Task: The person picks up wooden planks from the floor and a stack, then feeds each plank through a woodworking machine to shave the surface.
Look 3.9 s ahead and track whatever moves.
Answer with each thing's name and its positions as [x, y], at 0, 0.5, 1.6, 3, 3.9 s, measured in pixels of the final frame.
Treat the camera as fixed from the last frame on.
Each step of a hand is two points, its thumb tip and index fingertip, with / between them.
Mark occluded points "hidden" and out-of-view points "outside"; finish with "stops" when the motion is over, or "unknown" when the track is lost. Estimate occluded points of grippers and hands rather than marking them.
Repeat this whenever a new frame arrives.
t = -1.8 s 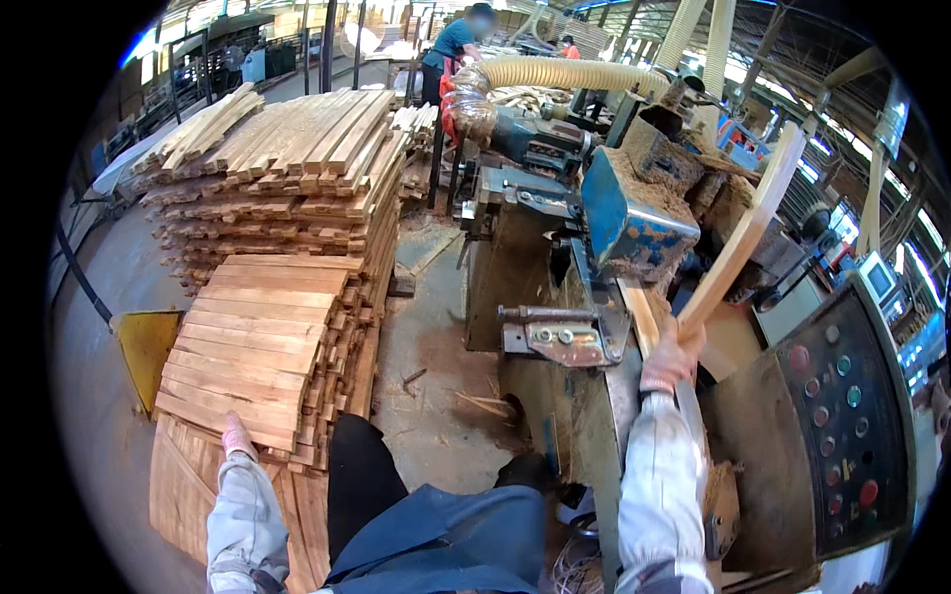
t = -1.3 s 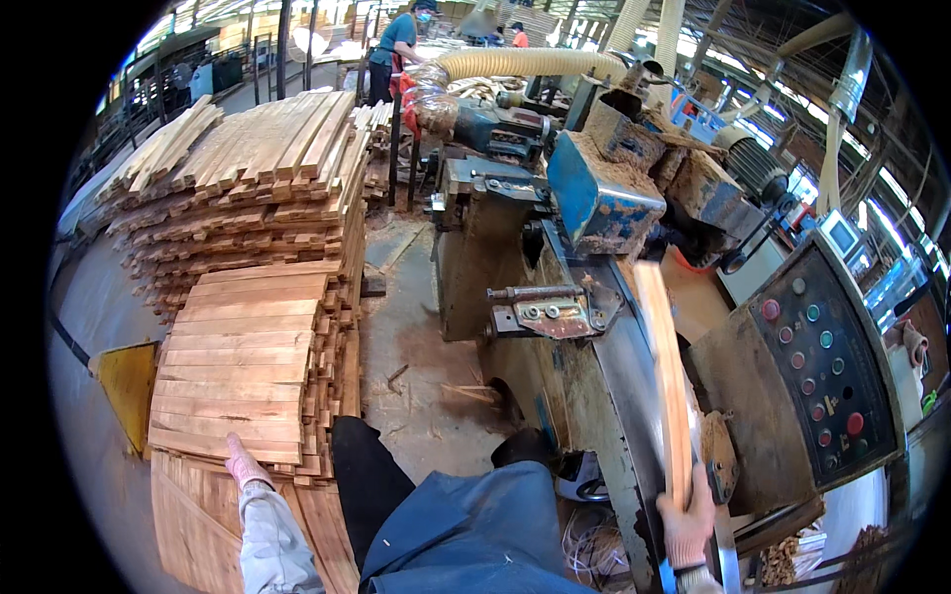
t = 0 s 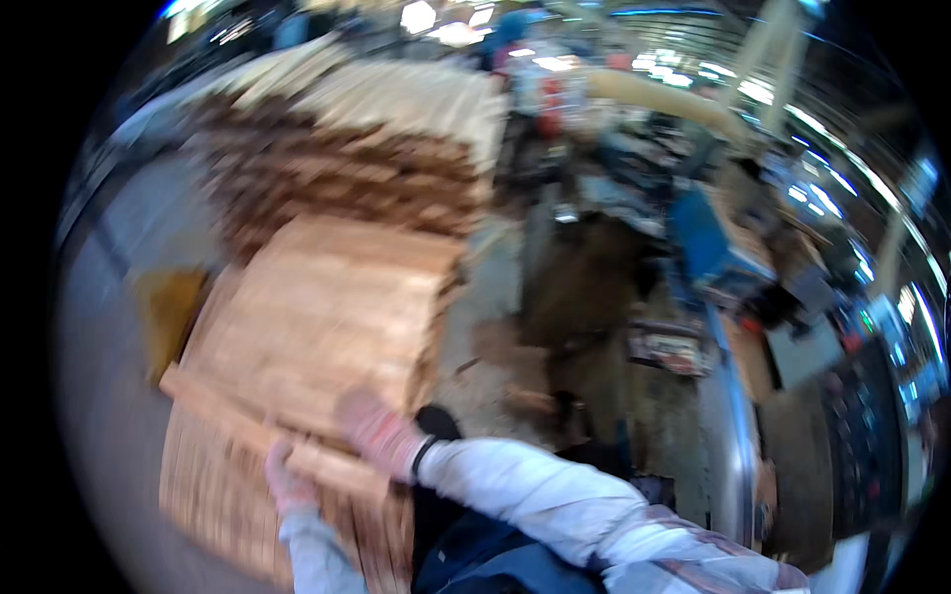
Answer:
wooden plank: [273, 437] [315, 403] [576, 373] [726, 435] [722, 361]
wooden plank: [290, 408] [387, 404] [792, 341] hidden hidden
wooden plank: [322, 389] [322, 389] [322, 389] [322, 389] [273, 412]
left hand: [286, 442]/[276, 414] [381, 468]/[372, 399] [585, 398]/[575, 372] [694, 454]/[677, 409] [256, 381]/[263, 386]
right hand: [359, 433]/[341, 413] [473, 479]/[467, 421] [739, 427]/[770, 407] [710, 565]/[735, 537] [745, 387]/[759, 371]

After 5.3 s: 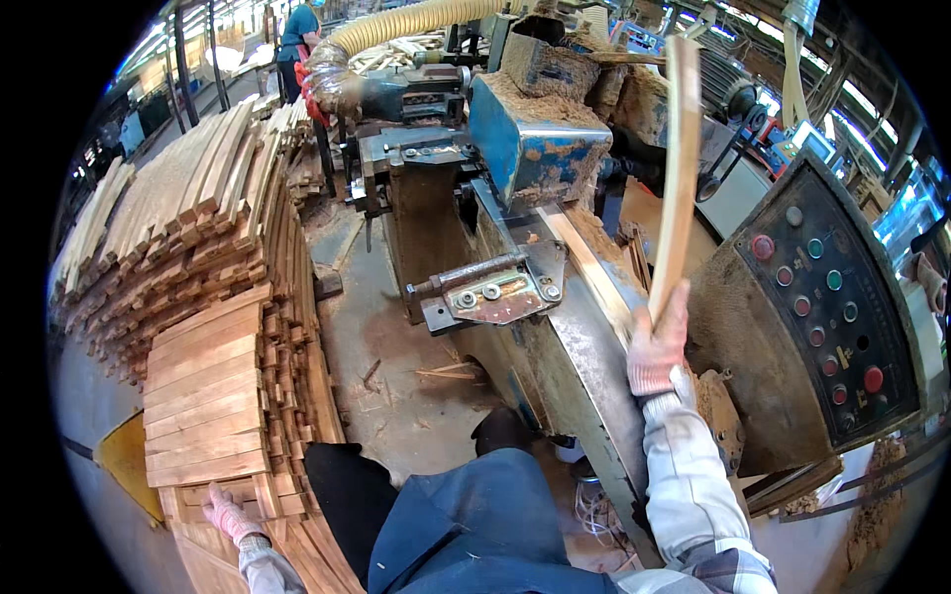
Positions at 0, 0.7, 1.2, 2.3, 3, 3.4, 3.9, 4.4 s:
wooden plank: [679, 178] [635, 378] [579, 260] hidden hidden hidden hidden hidden
wooden plank: [207, 469] [200, 484] [272, 388] [655, 175] [621, 347] [573, 257] [538, 226] hidden
wooden plank: [205, 451] [205, 451] [205, 451] [205, 451] [205, 467] [257, 394] [657, 424] [655, 192]
left hand: [213, 479]/[215, 485] [190, 471]/[203, 464] [302, 405]/[294, 384] [207, 464]/[204, 471] [200, 458]/[210, 453] [290, 413]/[287, 396] [475, 410]/[470, 381] [219, 454]/[221, 458]
right hand: [642, 309]/[685, 280] [674, 503]/[683, 475] [601, 306]/[600, 283] [644, 312]/[674, 282] [673, 478]/[675, 451] [593, 333]/[592, 303] [676, 538]/[701, 502] [651, 335]/[677, 303]

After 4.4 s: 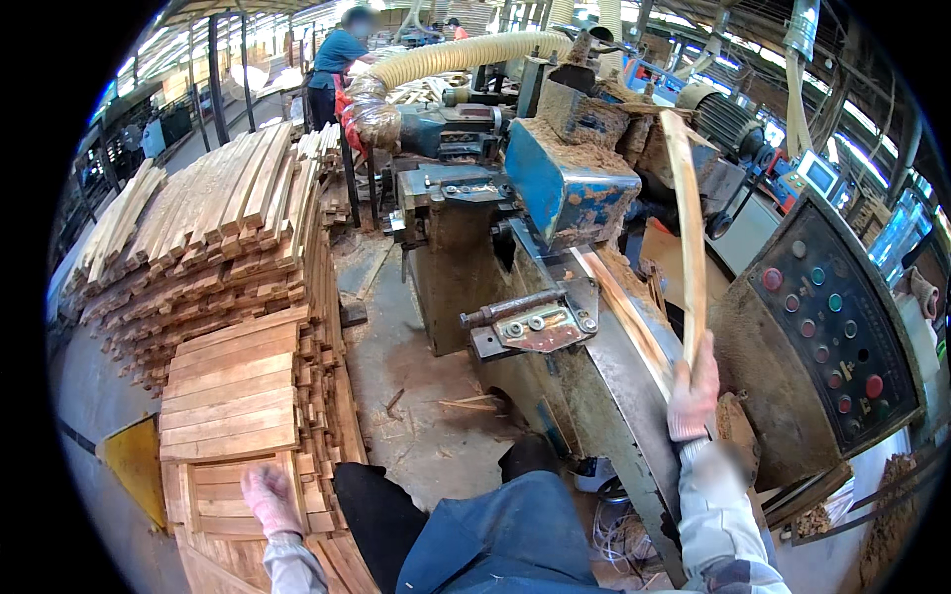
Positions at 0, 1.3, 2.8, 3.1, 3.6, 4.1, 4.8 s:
wooden plank: [691, 238] [613, 319] hidden hidden hidden hidden hidden
wooden plank: [227, 444] [423, 370] [681, 422] [662, 335] [650, 328] hidden hidden
wooden plank: [227, 426] [227, 426] hidden hidden [581, 374] [705, 430] [683, 396]
left hand: [253, 462]/[255, 466] [488, 410]/[484, 397] [247, 419]/[235, 417] [264, 438]/[261, 431] [586, 410]/[600, 394] [296, 417]/[300, 411] [223, 394]/[234, 400]
right hand: [685, 366]/[708, 337] [571, 450]/[579, 388] [707, 539]/[716, 516] [665, 393]/[676, 367] [632, 492]/[653, 440] [719, 488]/[747, 458] [707, 539]/[728, 507]

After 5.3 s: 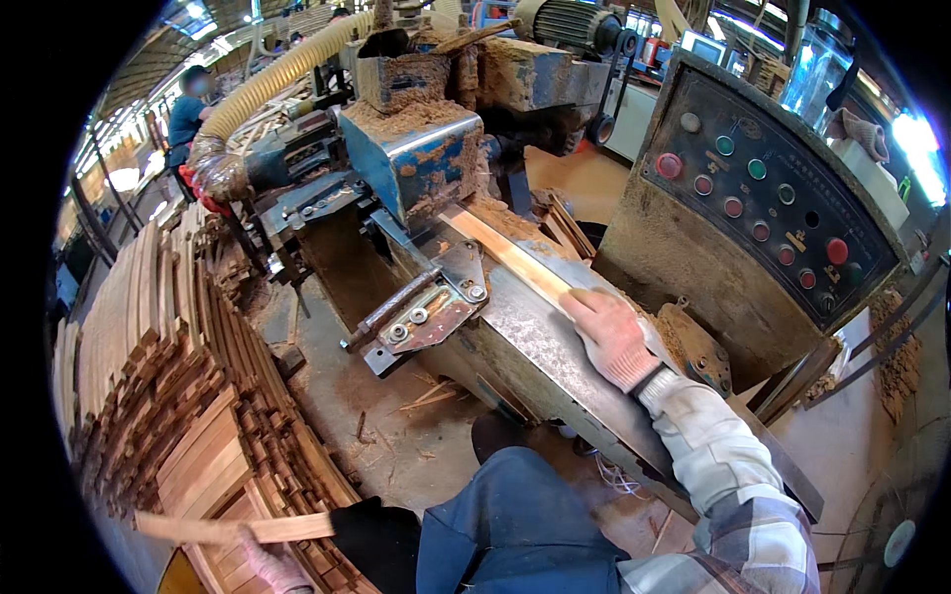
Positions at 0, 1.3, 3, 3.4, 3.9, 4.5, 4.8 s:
wooden plank: [235, 529] [502, 162] hidden hidden hidden hidden hidden
wooden plank: [209, 499] [209, 499] [615, 295] [511, 138] [602, 350] [500, 249] hidden
wooden plank: [204, 485] [204, 485] [204, 485] [204, 485] [211, 495] [229, 461] [498, 317]
left hand: [238, 527]/[243, 519] [225, 511]/[236, 509] [380, 461]/[376, 448] [258, 493]/[258, 489] [206, 480]/[215, 479] [276, 468]/[271, 458] [427, 407]/[404, 374]
right hand: [578, 323]/[569, 305] [567, 301]/[588, 253] [684, 426]/[700, 379] [581, 284]/[593, 241] [698, 454]/[703, 426] [507, 359]/[490, 311] [620, 446]/[623, 389]

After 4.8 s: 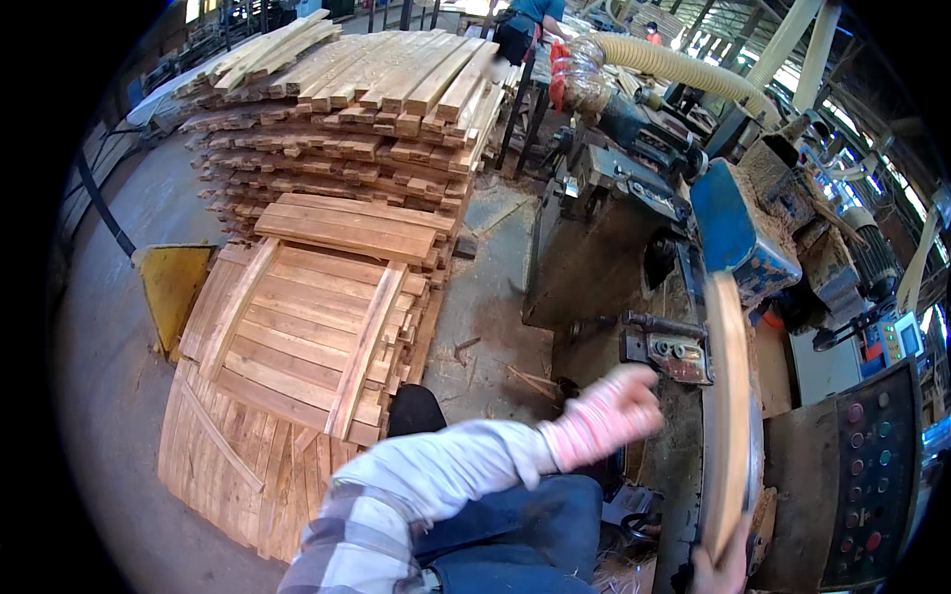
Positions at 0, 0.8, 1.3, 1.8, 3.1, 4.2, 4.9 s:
wooden plank: [728, 408] [814, 324] [739, 472] [745, 374] hidden hidden hidden
wooden plank: [342, 238] [351, 239] [363, 289] [601, 320] [752, 447] [736, 344] hidden
wooden plank: [351, 223] [351, 223] [351, 223] [351, 223] [351, 223] [604, 290] [827, 403]
left hand: [650, 416]/[649, 379] [352, 235]/[354, 246] [370, 303]/[367, 301] [628, 376]/[612, 352] [347, 368]/[329, 337] [636, 417]/[630, 386] [371, 251]/[366, 253]
right hand: [701, 548]/[735, 517] [775, 421]/[791, 407] [702, 586]/[735, 562] [718, 452]/[742, 419] [715, 567]/[742, 547] [624, 481]/[664, 431] [764, 509]/[791, 499]

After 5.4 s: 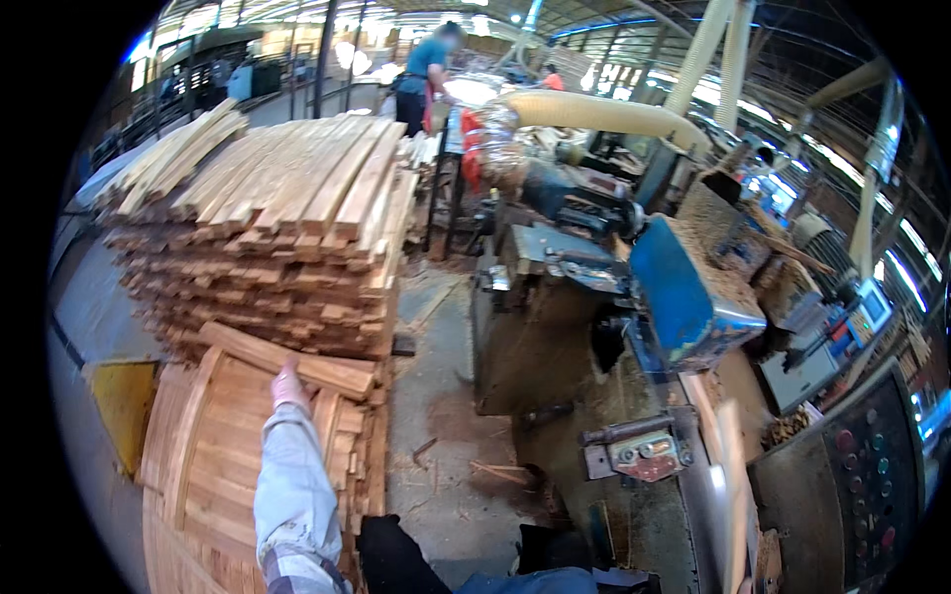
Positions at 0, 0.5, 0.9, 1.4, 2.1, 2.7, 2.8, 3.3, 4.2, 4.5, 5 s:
wooden plank: [736, 490] [734, 473] [737, 459] hidden hidden hidden hidden hidden hidden hidden hidden
wooden plank: [285, 361] [305, 424] [568, 497] [747, 573] [766, 444] [742, 516] [729, 471] [730, 485] hidden hidden hidden
narrow wooden plank: [322, 438] [322, 438] [322, 438] [322, 438] [322, 438] [321, 472] [331, 500] [615, 492] [804, 395] [758, 466] [725, 499]
narrow wooden plank: [190, 434] [190, 434] [190, 434] [190, 434] [190, 434] [190, 434] [190, 434] [190, 434] [190, 434] [191, 424] [258, 520]
left hand: [289, 354]/[292, 358] [304, 431]/[302, 424] [580, 520]/[560, 494] [579, 556]/[566, 521] [333, 509]/[298, 468] [314, 514]/[285, 478] [335, 527]/[304, 491] [627, 554]/[585, 498] [198, 499]/[164, 472] [195, 507]/[167, 477] [300, 565]/[280, 538]
right hand: outside/[747, 581] [729, 558]/[742, 534] [648, 578]/[679, 528] outside [731, 550]/[760, 523] outside/[743, 585] [731, 549]/[743, 532] outside/[649, 547] [767, 492]/[791, 472] [738, 572]/[761, 545] [732, 568]/[745, 546]

